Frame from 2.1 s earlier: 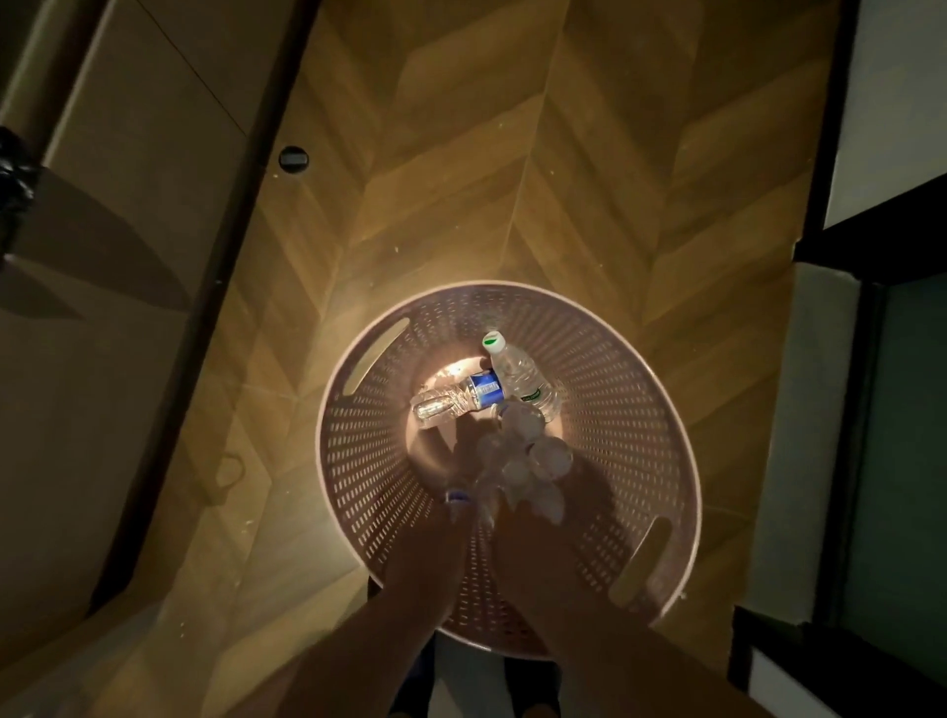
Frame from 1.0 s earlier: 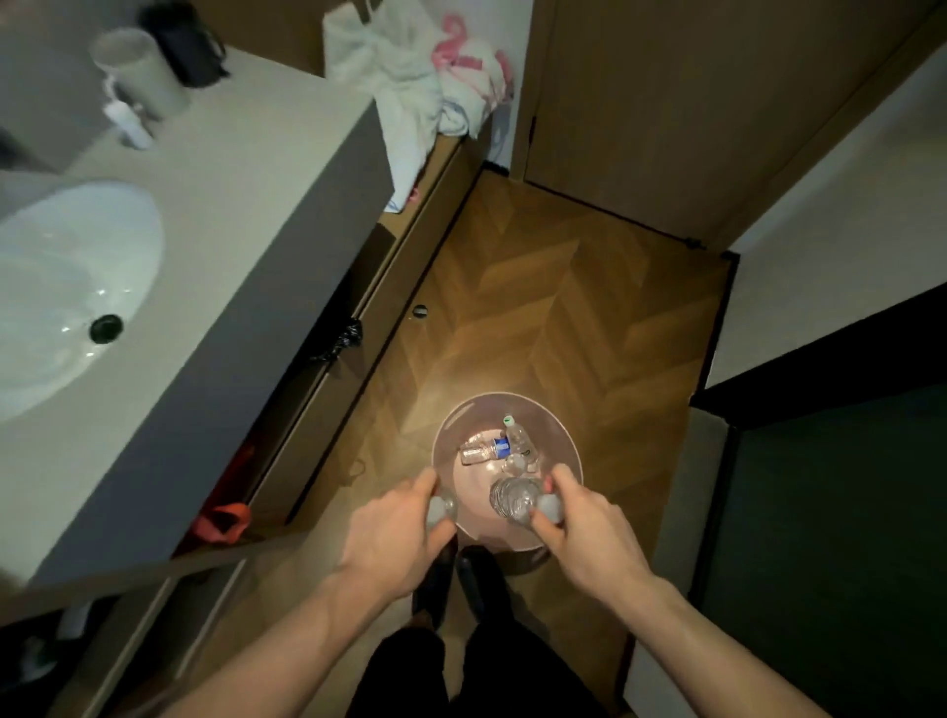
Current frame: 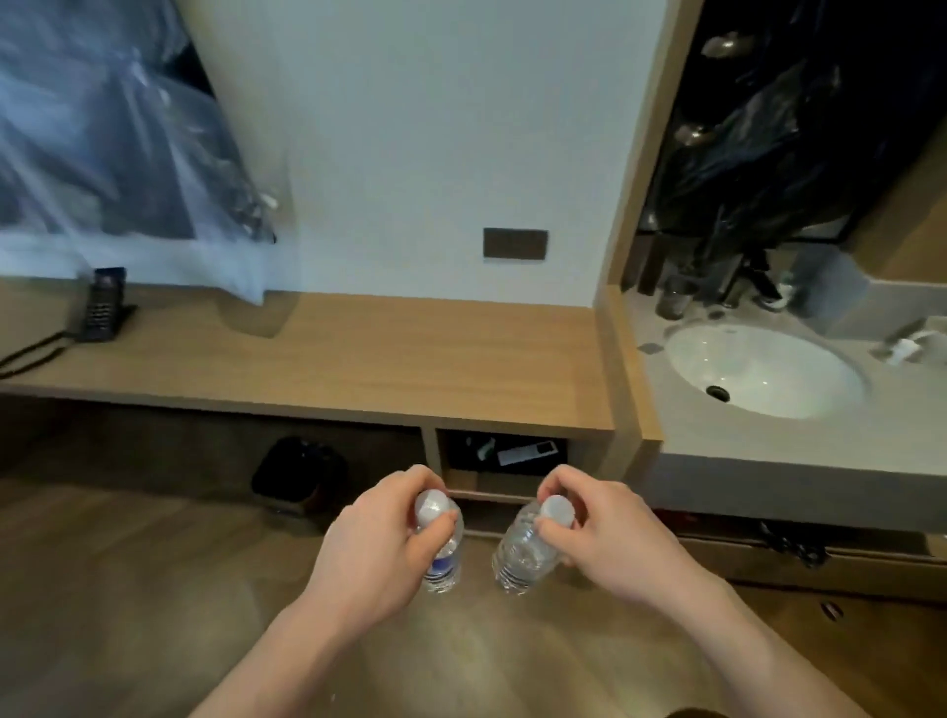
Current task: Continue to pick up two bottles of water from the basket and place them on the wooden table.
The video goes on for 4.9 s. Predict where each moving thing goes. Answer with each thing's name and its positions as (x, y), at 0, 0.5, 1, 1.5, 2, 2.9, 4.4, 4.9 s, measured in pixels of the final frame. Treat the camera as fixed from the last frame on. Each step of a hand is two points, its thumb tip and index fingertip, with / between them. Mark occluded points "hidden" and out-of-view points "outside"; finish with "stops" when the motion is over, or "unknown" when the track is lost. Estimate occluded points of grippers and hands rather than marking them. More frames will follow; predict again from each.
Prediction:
blue-label water bottle: (440, 543) (122, 508) outside outside outside outside outside outside
clear unlabeled water bottle: (530, 546) (251, 473) (111, 368) outside outside outside outside outside
left hand: (453, 508)/(443, 501) (125, 458)/(118, 461) outside outside outside outside outside outside
right hand: (538, 522)/(546, 510) (233, 441)/(248, 431) (81, 350)/(98, 342) outside outside outside outside outside

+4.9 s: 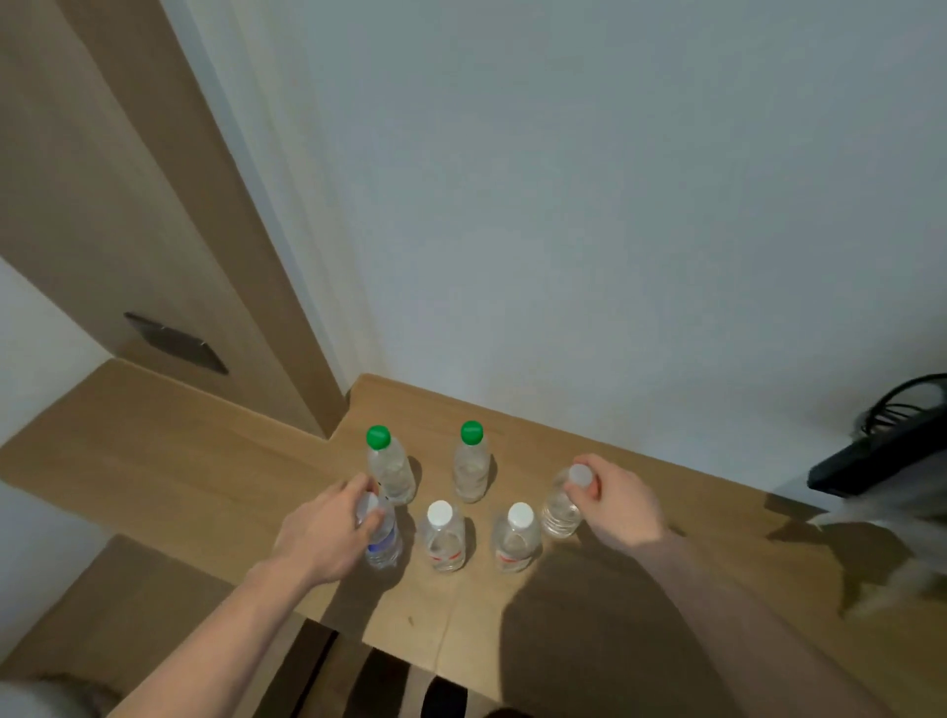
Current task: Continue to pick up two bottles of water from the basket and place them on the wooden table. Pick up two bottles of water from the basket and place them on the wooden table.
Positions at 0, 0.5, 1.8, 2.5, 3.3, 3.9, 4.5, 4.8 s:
blue-label water bottle: (379, 531) (365, 546) hidden hidden hidden hidden hidden hidden
left hand: (387, 502)/(379, 491) (386, 524)/(394, 465) unknown
right hand: (570, 483)/(573, 468) (576, 548)/(593, 494) unknown

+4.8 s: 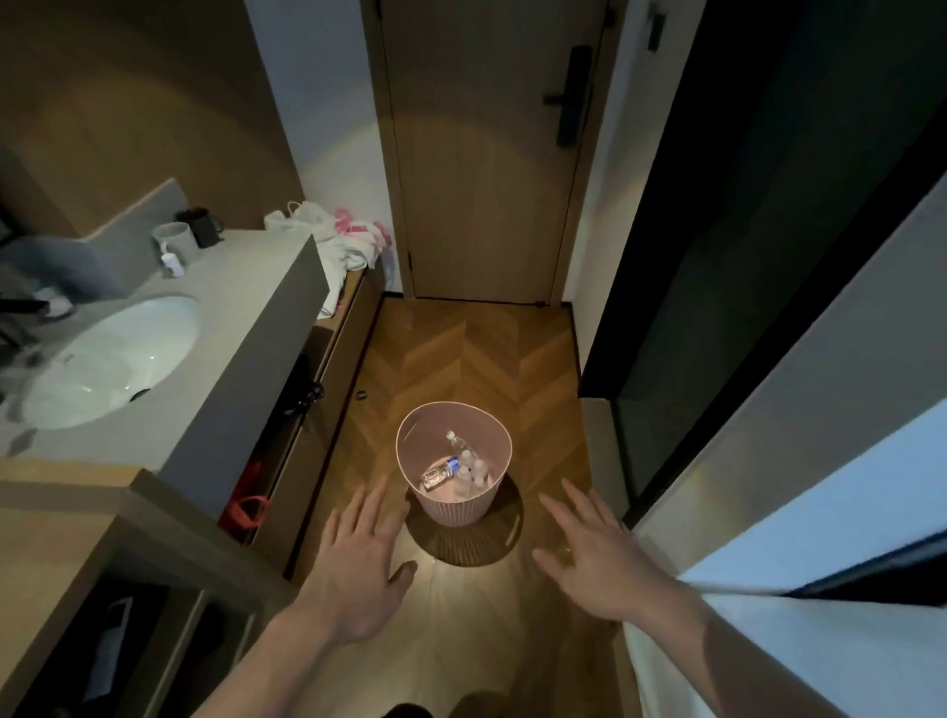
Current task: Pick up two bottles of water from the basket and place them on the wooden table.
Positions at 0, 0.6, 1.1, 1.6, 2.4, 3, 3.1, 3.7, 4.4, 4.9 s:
clear unlabeled water bottle: hidden (464, 490) (464, 490) (464, 490) (439, 455) (406, 409) (390, 418) outside hidden hidden
clear unlabeled water bottle: hidden (479, 494) (479, 494) (479, 494) (478, 443) (459, 379) (442, 382) (226, 654) hidden hidden
left hand: (419, 549)/(409, 486) (441, 408)/(437, 382) (453, 436)/(452, 429) (468, 473)/(469, 466) (445, 433)/(444, 433) (404, 365)/(401, 367) (386, 370)/(381, 372) outside unknown
right hand: (530, 540)/(540, 482) (503, 402)/(506, 377) (490, 426)/(489, 421) (479, 476)/(475, 475) (480, 429)/(479, 425) (456, 366)/(446, 368) (442, 372)/(434, 374) (196, 674)/(196, 665) unknown

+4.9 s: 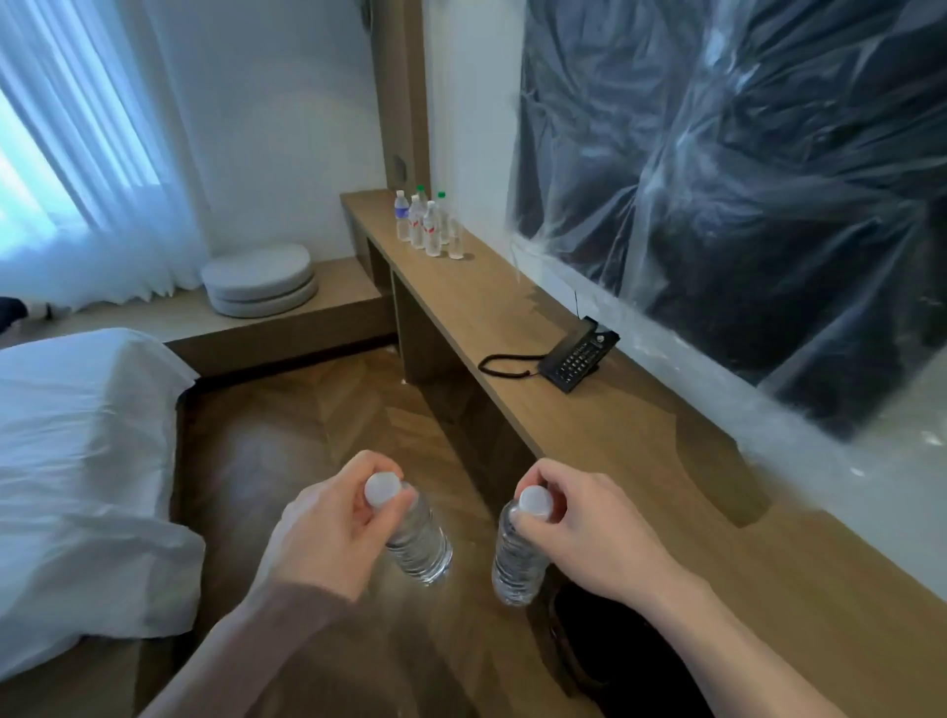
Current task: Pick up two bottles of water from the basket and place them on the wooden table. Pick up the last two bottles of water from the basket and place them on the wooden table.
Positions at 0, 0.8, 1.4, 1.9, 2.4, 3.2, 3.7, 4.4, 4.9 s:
clear unlabeled water bottle: (411, 530) (282, 313) (318, 238) (323, 205) (326, 180) (371, 181) (392, 186) (397, 184) (384, 146)
clear unlabeled water bottle: (522, 548) (368, 330) (378, 253) (387, 215) (387, 203) (424, 208) (433, 220) (432, 230) (435, 230)
left hand: (409, 489)/(395, 486) (292, 281)/(289, 280) (322, 215)/(318, 218) (326, 184)/(323, 186) (332, 167)/(331, 167) (375, 171)/(373, 172) (397, 179)/(395, 180) (403, 180)/(408, 183) (396, 155)/(403, 153)
right hand: (513, 515)/(526, 508) (362, 305)/(373, 300) (371, 235)/(379, 233) (379, 197)/(388, 197) (383, 187)/(387, 185) (420, 191)/(425, 191) (431, 204)/(433, 202) (429, 208)/(438, 211) (411, 189)/(429, 188)

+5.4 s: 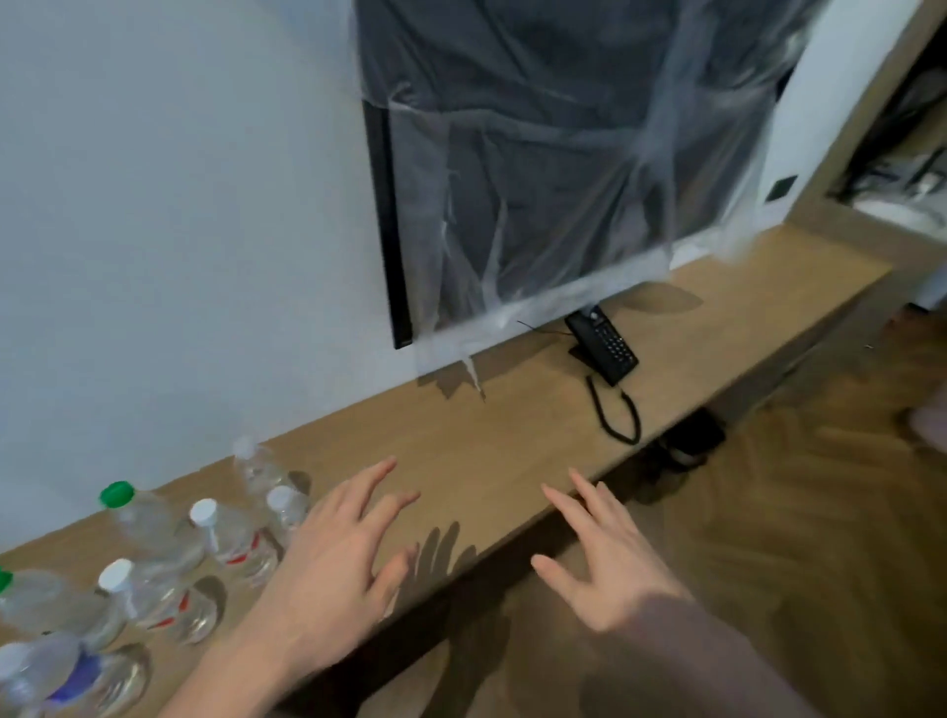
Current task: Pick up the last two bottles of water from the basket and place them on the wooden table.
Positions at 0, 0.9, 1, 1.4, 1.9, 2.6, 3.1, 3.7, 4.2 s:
left hand: (414, 544)/(420, 486) (932, 425)/(944, 375) (939, 400)/outside outside outside outside outside outside outside
right hand: (533, 544)/(546, 472) outside outside outside outside outside outside outside outside

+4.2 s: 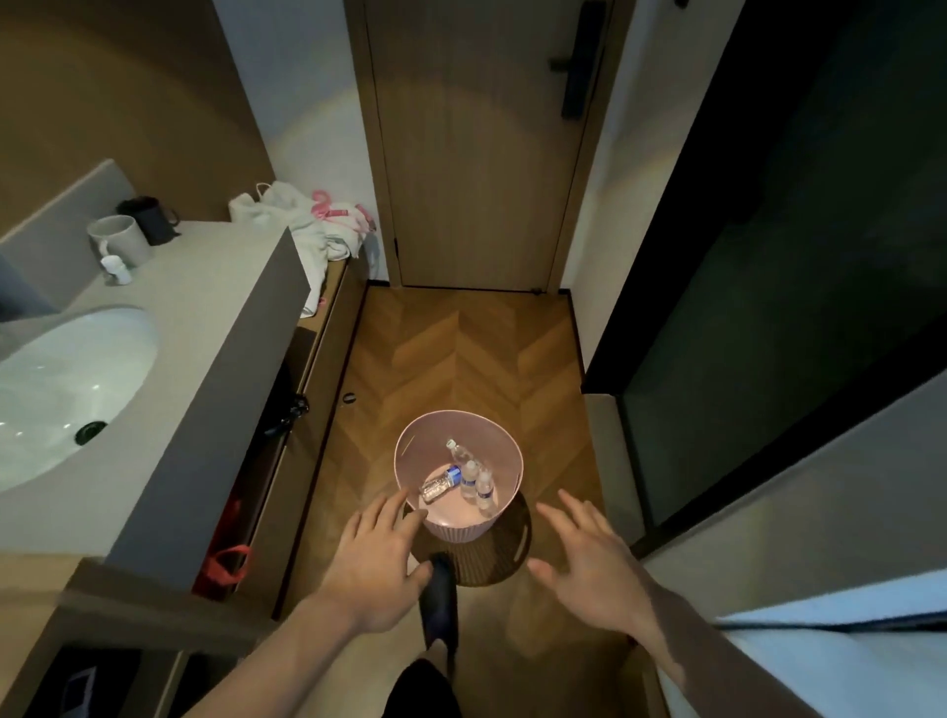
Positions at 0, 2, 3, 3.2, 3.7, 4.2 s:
blue-label water bottle: (469, 480) (443, 476) (367, 573) outside outside hidden
blue-label water bottle: (485, 493) (492, 476) (404, 479) (356, 595) outside hidden
left hand: (436, 552)/(428, 488) (441, 440)/(435, 427) (357, 516)/(343, 528) outside unknown
right hand: (523, 552)/(536, 493) (487, 435)/(492, 432) (403, 449)/(400, 432) (349, 599)/(337, 573) unknown

